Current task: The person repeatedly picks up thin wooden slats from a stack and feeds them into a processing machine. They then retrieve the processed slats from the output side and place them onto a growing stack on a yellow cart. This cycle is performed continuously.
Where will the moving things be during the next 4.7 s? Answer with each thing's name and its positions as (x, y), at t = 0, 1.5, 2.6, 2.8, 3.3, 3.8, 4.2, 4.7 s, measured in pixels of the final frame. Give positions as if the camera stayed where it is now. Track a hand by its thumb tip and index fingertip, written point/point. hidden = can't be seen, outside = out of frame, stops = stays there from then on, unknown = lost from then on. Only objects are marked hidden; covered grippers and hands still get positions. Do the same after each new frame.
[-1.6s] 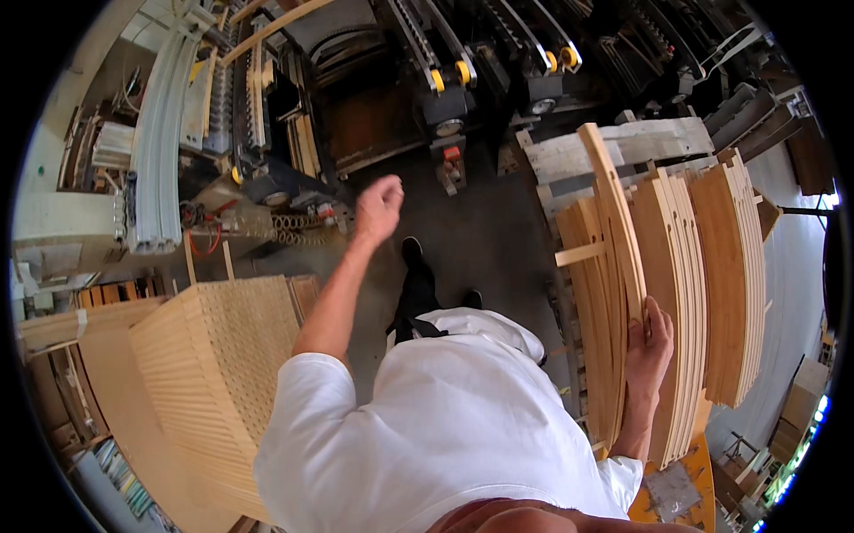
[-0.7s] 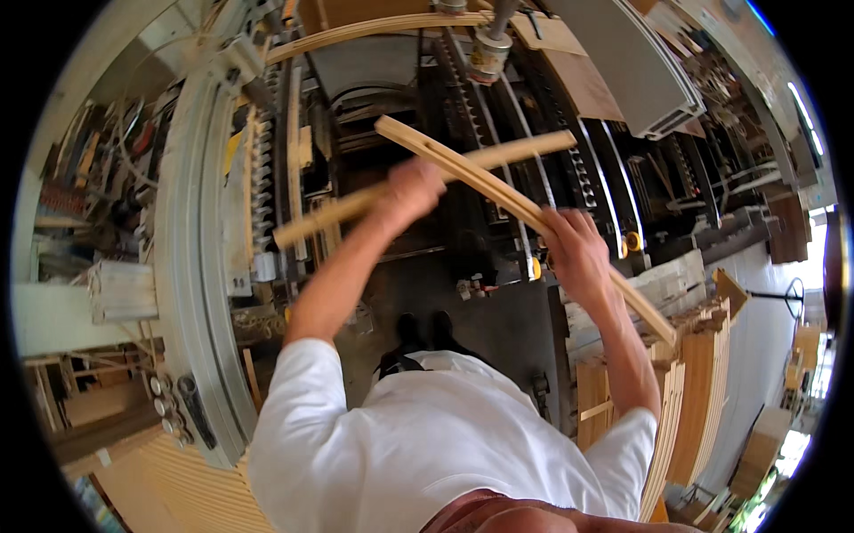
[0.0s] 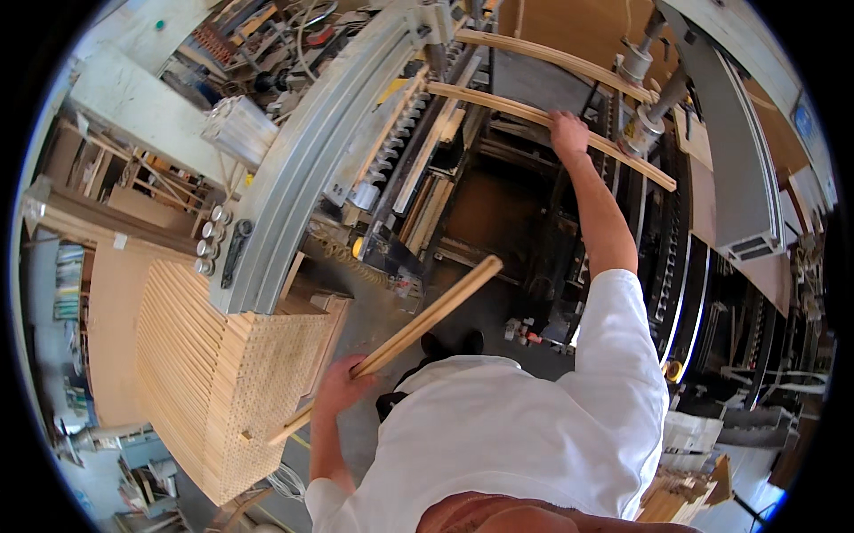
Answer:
curved wooden slat: (556, 123) (547, 118) (550, 114) (550, 114) (550, 114) (550, 114) (551, 119) (488, 275)
curved wooden slat: (380, 356) (180, 410) hidden hidden hidden hidden hidden hidden
curved wooden slat: hidden hidden hidden hidden outside outside (587, 447) (598, 240)
left hand: (374, 380)/(368, 364) (204, 417)/(206, 408) (190, 261)/(184, 251) (291, 344)/(296, 330) (471, 445)/(479, 438) (516, 305)/(521, 293) (549, 140)/(556, 112) (527, 297)/(534, 285)
right hand: (551, 125)/(550, 115) (510, 123)/(513, 108) (474, 399)/(483, 387) (492, 447)/(504, 439) outside outside (566, 484)/(586, 477) (605, 260)/(607, 239)

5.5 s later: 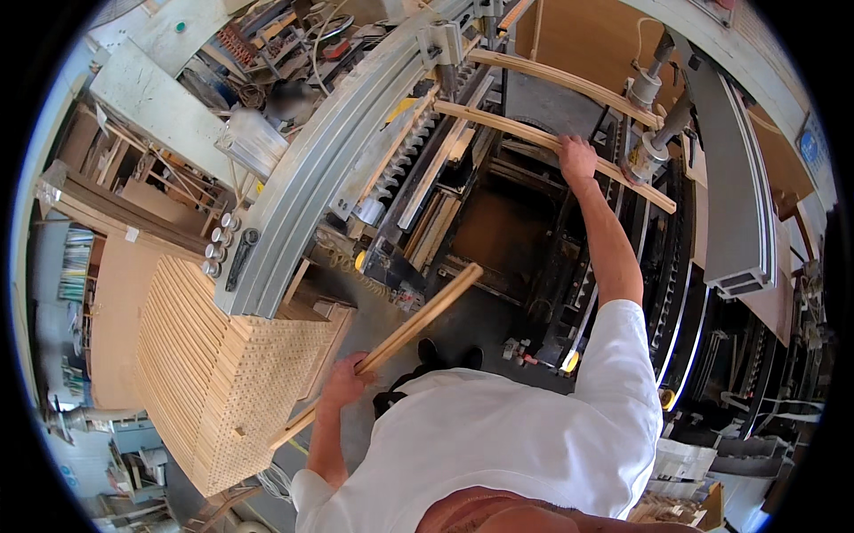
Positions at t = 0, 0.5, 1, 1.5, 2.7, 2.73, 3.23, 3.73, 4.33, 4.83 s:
curved wooden slat: (378, 357) (366, 369) (219, 363) (181, 316) hidden hidden hidden hidden hidden hidden
curved wooden slat: (560, 145) (558, 143) (566, 140) (563, 134) (563, 134) (563, 134) (563, 134) (563, 134) (552, 198) (475, 339)
curved wooden slat: hidden hidden hidden hidden hidden hidden outside (532, 505) (595, 377) (563, 196)
left hand: (375, 376)/(371, 359) (364, 388)/(359, 371) (243, 424)/(237, 409) (183, 294)/(188, 304) (413, 415)/(422, 406) (429, 428)/(438, 420) (482, 440)/(488, 434) (540, 260)/(544, 242) (558, 213)/(564, 199) (498, 363)/(511, 343)
right hand: (560, 149)/(563, 141) (555, 146)/(557, 138) (554, 136)/(563, 126) (449, 264)/(453, 253) (520, 532)/outside outside outside (518, 526)/(534, 525) (590, 403)/(607, 398) (547, 191)/(553, 179)

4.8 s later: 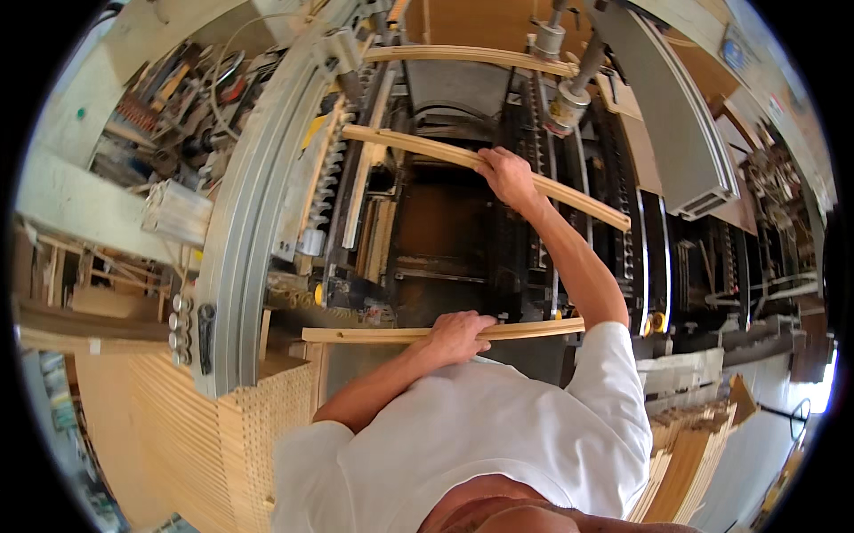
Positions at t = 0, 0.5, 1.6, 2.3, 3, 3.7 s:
curved wooden slat: (456, 333) (399, 362) (191, 457) (182, 365) hidden hidden
curved wooden slat: (494, 167) (478, 120) (477, 116) (481, 106) stops
left hand: (486, 348)/(492, 324) (409, 373)/(399, 355) (210, 467)/(210, 458) (160, 351)/(165, 360) (231, 380)/(214, 364) (311, 335)/(294, 311)
right hand: (479, 168)/(481, 154) (468, 122)/(471, 113) (436, 135)/(441, 122) (434, 351)/(437, 337) (479, 429)/(484, 415) (574, 506)/(587, 502)

